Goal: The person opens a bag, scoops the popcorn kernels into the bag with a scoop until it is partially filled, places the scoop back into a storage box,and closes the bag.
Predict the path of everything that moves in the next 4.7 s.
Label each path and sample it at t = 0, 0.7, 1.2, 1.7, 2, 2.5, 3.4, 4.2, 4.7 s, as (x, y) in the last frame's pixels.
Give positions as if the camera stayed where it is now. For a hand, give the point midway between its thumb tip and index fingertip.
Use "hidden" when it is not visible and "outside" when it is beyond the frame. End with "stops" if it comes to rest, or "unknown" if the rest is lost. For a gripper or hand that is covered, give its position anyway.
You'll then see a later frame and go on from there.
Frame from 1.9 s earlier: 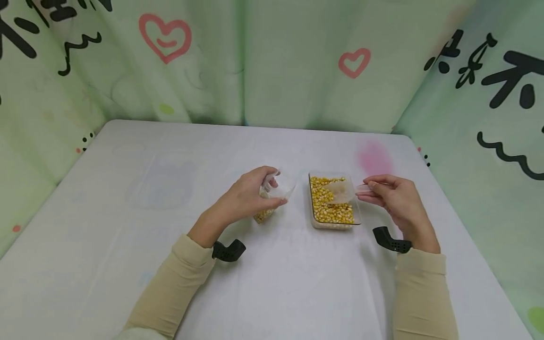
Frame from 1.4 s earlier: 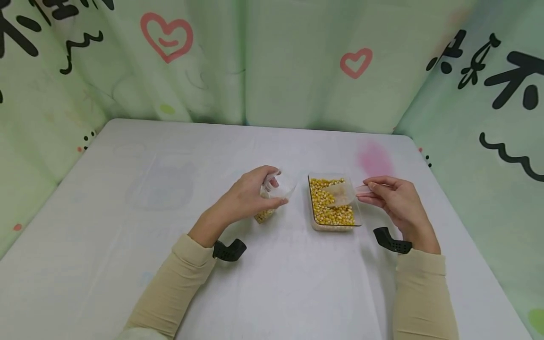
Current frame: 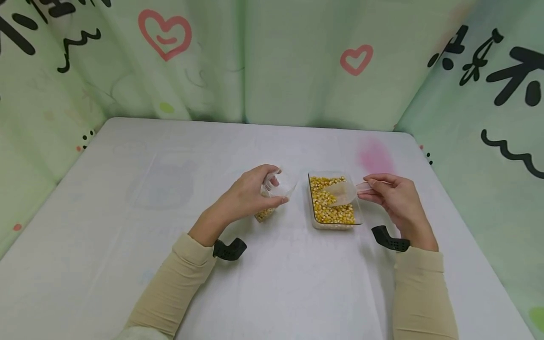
translucent plastic scoop: (341, 193) (342, 191) (342, 189) (342, 188) (341, 187) (341, 186) (345, 185) (346, 178) (337, 176)
left hand: (290, 185) (290, 185) (290, 185) (290, 185) (290, 185) (290, 185) (292, 187) (298, 193) (299, 195)
right hand: (370, 179) (372, 177) (373, 175) (376, 173) (378, 173) (379, 173) (385, 172) (389, 164) (382, 161)

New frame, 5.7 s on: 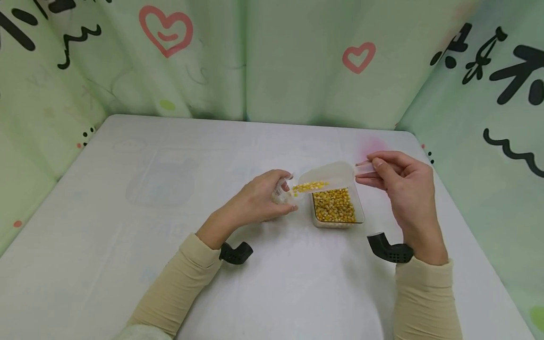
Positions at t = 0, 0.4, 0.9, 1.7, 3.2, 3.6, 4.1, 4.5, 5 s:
translucent plastic scoop: (327, 178) (327, 177) (342, 172) (354, 186) (358, 205) (362, 203) (368, 203) (361, 207) (356, 208)
right hand: (374, 159) (375, 160) (391, 159) (400, 166) (395, 180) (400, 182) (404, 183) (393, 187) (387, 191)

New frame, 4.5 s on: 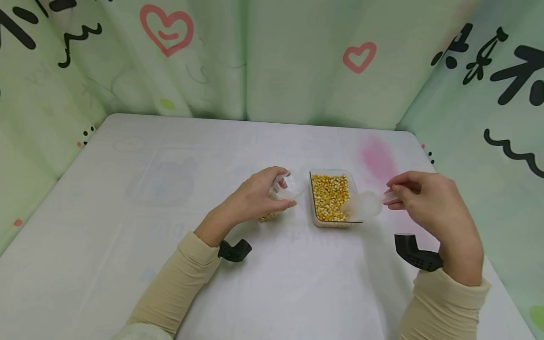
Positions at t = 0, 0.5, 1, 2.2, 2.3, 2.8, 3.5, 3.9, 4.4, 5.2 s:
translucent plastic scoop: (361, 207) (356, 208) (352, 207) (345, 204) (345, 204) (345, 202) stops
right hand: (393, 187) (387, 191) (383, 193) (374, 187) (374, 186) (372, 183) (373, 182) (372, 180) stops

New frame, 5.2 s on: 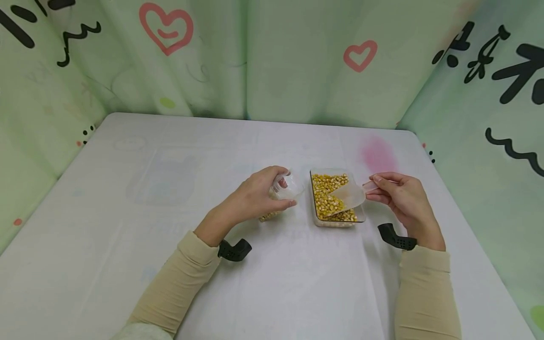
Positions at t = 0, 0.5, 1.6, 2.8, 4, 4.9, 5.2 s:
translucent plastic scoop: (346, 197) (347, 196) (344, 194) (346, 180) (327, 178) (324, 183) (326, 183)
right hand: (376, 178) (377, 177) (381, 177) (391, 164) (375, 158) (371, 164) (373, 170)

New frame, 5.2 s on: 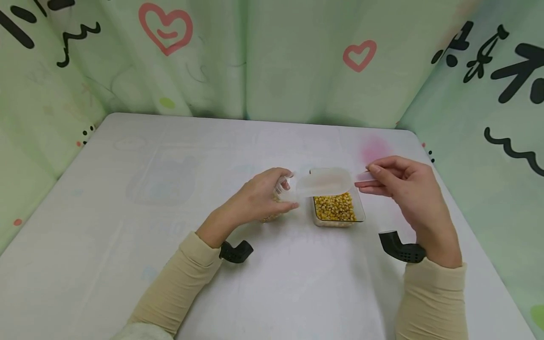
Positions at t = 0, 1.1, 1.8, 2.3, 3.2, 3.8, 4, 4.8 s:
translucent plastic scoop: (326, 182) (346, 170) (354, 180) (356, 185) (351, 187) (360, 183) (362, 187) (356, 184)
right hand: (373, 170) (402, 164) (400, 167) (396, 170) (388, 170) (400, 165) (401, 164) (389, 164)

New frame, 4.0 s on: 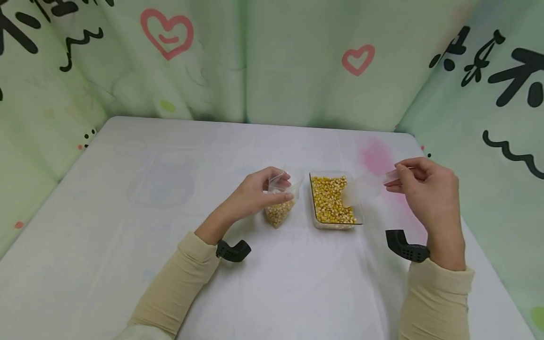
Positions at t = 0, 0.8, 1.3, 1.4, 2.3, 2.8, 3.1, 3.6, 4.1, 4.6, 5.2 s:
translucent plastic scoop: (362, 190) (355, 186) (349, 189) (348, 189) (346, 191) (344, 193) stops
right hand: (400, 166) (388, 167) (382, 172) (381, 172) (380, 177) (378, 179) (376, 182) stops

